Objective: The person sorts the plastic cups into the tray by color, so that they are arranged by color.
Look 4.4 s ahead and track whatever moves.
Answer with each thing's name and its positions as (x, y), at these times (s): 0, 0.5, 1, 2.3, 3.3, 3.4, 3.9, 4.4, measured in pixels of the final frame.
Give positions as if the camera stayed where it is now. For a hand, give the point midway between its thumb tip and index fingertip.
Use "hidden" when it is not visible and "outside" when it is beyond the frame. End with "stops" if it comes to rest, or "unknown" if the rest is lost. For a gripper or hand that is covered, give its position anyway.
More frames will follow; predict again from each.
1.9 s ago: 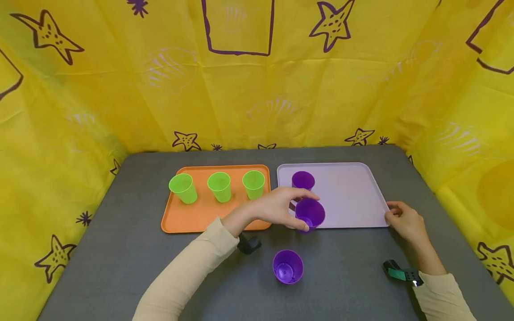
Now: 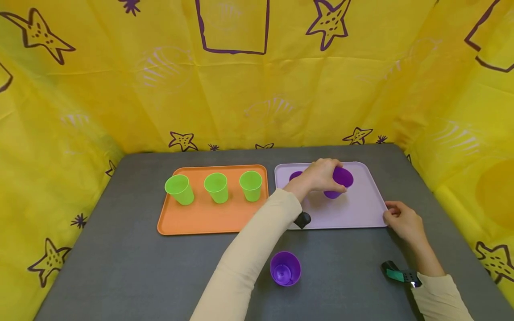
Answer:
left hand: (343, 178) (341, 183) (339, 182) (349, 178) (323, 225) (319, 232) (297, 263) (289, 275)

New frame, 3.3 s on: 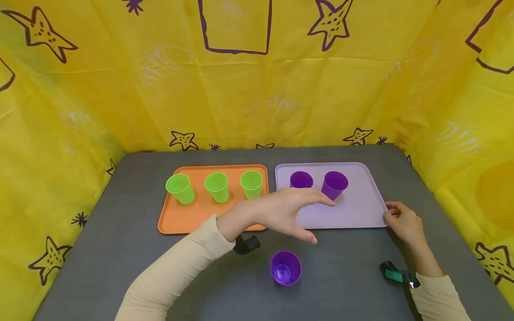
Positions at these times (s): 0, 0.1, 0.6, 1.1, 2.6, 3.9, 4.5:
purple plastic cup: (285, 268) (285, 268) (285, 268) (285, 268) (315, 245) (375, 197) (377, 187)
left hand: (324, 225) (320, 231) (298, 262) (289, 274) (320, 250) (382, 197) (382, 185)

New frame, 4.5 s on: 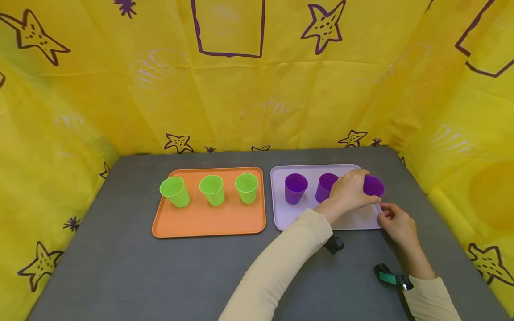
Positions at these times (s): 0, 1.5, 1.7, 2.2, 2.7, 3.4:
left hand: (376, 187) (370, 182) (372, 180) (379, 177) (359, 184) (280, 214)

